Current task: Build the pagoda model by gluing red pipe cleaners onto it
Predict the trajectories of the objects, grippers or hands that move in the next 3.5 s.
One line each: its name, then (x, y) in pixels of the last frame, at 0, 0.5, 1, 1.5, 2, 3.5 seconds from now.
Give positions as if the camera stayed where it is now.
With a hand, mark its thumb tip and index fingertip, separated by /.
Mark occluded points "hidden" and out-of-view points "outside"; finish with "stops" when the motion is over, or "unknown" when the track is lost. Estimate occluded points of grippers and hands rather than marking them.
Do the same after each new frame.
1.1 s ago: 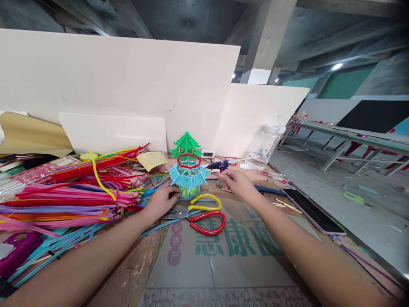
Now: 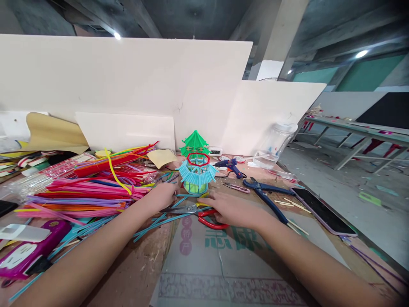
scissors with red and yellow handles: (199, 211) (198, 214) (227, 217) stops
long red pipe cleaner: hidden hidden hidden hidden (159, 137) (134, 178)
yellow pipe cleaner: (114, 175) (114, 175) (114, 175) (114, 175) (114, 175) (111, 195)
left hand: (174, 198)/(181, 197) (172, 195)/(178, 198) (138, 170)/(145, 169) (138, 174)/(142, 172) (154, 146)/(157, 146) (127, 184)/(131, 182)
right hand: (218, 213)/(198, 202) (215, 212)/(192, 204) (248, 221)/(220, 208) (238, 221)/(222, 209) (229, 216)/(219, 204) (182, 203)/(180, 201)

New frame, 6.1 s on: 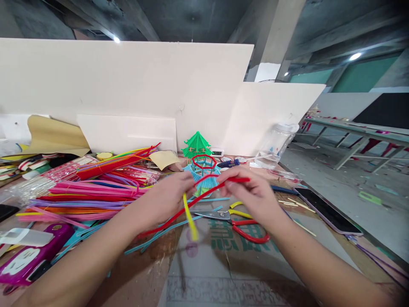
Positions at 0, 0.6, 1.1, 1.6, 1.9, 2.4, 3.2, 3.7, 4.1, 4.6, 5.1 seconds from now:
long red pipe cleaner: (195, 202) (209, 179) (207, 152) (197, 159) (200, 179) (208, 184) (213, 161) (213, 156) (219, 153) (236, 186) (252, 154)
long red pipe cleaner: (201, 179) hidden hidden hidden hidden (107, 197) stops
yellow pipe cleaner: (189, 217) (107, 193) stops
left hand: (192, 190)/(195, 194) (142, 177)/(142, 165) (152, 134)/(181, 150) (168, 154)/(165, 156) (181, 167)/(179, 169) (196, 184)/(196, 184) (169, 160)/(166, 164) (166, 159)/(165, 161) (168, 159)/(166, 163) (192, 177)/(193, 175) (185, 179)/(182, 183)
right hand: (228, 182)/(221, 181) (285, 147)/(284, 144) (273, 148)/(268, 149) (256, 158)/(251, 161) (254, 158)/(245, 157) (222, 187)/(215, 190) (260, 163)/(254, 168) (265, 154)/(266, 157) (274, 145)/(275, 148) (245, 167)/(241, 153) (259, 157)/(253, 159)

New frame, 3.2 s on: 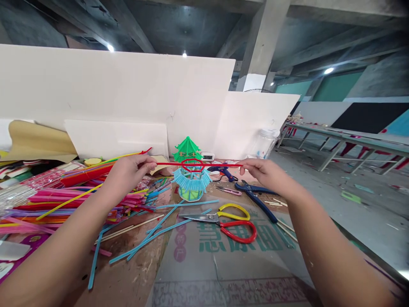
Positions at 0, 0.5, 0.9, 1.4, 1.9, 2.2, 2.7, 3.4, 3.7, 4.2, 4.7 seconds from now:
light blue pagoda model with red octagonal rim: (192, 181) (192, 181) (192, 181) (192, 181) (192, 181) (193, 181) (201, 187) (199, 185) (202, 186) (200, 187) (198, 185)
long red pipe cleaner: (199, 165) (200, 159) (205, 156) (220, 187) (233, 157) (239, 154) (225, 165) (212, 157) (205, 159) (205, 170) (204, 170)
left hand: (156, 164)/(155, 168) (154, 163)/(153, 165) (155, 163)/(154, 167) (178, 179)/(180, 178) (173, 183)/(171, 187) (188, 195)/(185, 198) (191, 204)/(191, 203) (189, 170)/(193, 160) (194, 184)/(194, 164) (195, 188)/(192, 164) (188, 183)/(189, 167)
right hand: (243, 165)/(238, 171) (246, 157)/(248, 159) (253, 148)/(255, 151) (226, 168)/(222, 156) (239, 159)/(234, 162) (245, 156)/(242, 158) (230, 167)/(224, 166) (215, 157)/(215, 160) (209, 161)/(209, 163) (210, 171)/(205, 170) (209, 172)/(205, 172)

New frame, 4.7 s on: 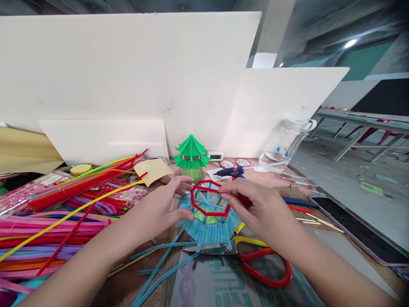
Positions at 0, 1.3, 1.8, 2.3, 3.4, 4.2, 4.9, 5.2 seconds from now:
long red pipe cleaner: (217, 192) (226, 195) (232, 198) (232, 200) (225, 191) (201, 88) (172, 119) (193, 131)
dark blue hot glue gun: (231, 172) (231, 172) (231, 172) (231, 172) (231, 172) (231, 172) (224, 171) (244, 161)
left hand: (194, 211)/(194, 183) (189, 198)/(192, 194) (190, 199)/(191, 194) (189, 199)/(190, 192) (185, 190)/(192, 182) (161, 164)/(164, 167) (178, 173)/(178, 178) (179, 176)/(180, 180)
right hand: (226, 195)/(219, 195) (234, 193)/(225, 188) (241, 199)/(236, 201) (241, 199)/(237, 203) (235, 195)/(231, 198) (284, 147)/(280, 153) (230, 180)/(229, 175) (239, 171)/(241, 173)

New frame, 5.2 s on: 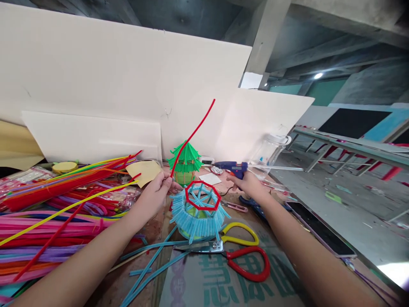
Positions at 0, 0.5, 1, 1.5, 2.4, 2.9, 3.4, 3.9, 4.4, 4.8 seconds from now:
long red pipe cleaner: (190, 137) (205, 140) (255, 132) (260, 166) (261, 158) (262, 157) (264, 163) (266, 154) (273, 160) (261, 140)
dark blue hot glue gun: (233, 167) (232, 179) (241, 187) (241, 190) (238, 190) (238, 188) (238, 188) (250, 187) (262, 187) (261, 187)
left hand: (176, 178)/(175, 182) (181, 186)/(182, 192) (182, 187)/(184, 190) (183, 189)/(185, 193) (183, 189)/(184, 194) (182, 189)/(184, 194) (183, 189)/(184, 193) (178, 186)/(180, 189) stops
right hand: (228, 176)/(230, 178) (225, 191)/(218, 185) (230, 200)/(222, 192) (229, 202)/(220, 196) (228, 203)/(219, 196) (227, 201)/(221, 195) (228, 200)/(223, 197) unknown

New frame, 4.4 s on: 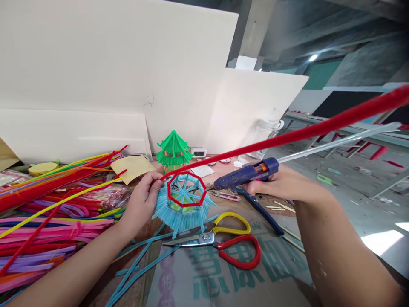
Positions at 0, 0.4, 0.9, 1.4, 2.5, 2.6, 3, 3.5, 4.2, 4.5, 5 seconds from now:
long red pipe cleaner: (262, 145) (250, 124) (251, 126) (251, 128) (250, 130) (248, 131) (248, 132) (249, 137) (232, 143) (212, 126) (211, 99)
dark blue hot glue gun: (248, 175) (247, 175) (245, 175) (245, 175) (246, 175) (245, 175) (246, 178) (246, 178) (260, 168) (237, 158) (211, 165)
left hand: (162, 180)/(165, 182) (162, 180)/(164, 181) (162, 180)/(164, 182) (162, 180)/(164, 181) (162, 180)/(165, 181) (162, 180)/(165, 181) (162, 180)/(164, 181) (162, 180)/(164, 182) (163, 180)/(165, 183) (164, 179)/(165, 182) (151, 167)/(154, 167)
right hand: (244, 190)/(239, 188) (243, 191)/(233, 183) (240, 191)/(233, 183) (240, 190)/(234, 181) (241, 191)/(233, 180) (241, 191)/(235, 182) (238, 197)/(235, 187) (239, 195)/(229, 180) (258, 184)/(247, 188) (235, 163)/(234, 166) (212, 169)/(215, 169)

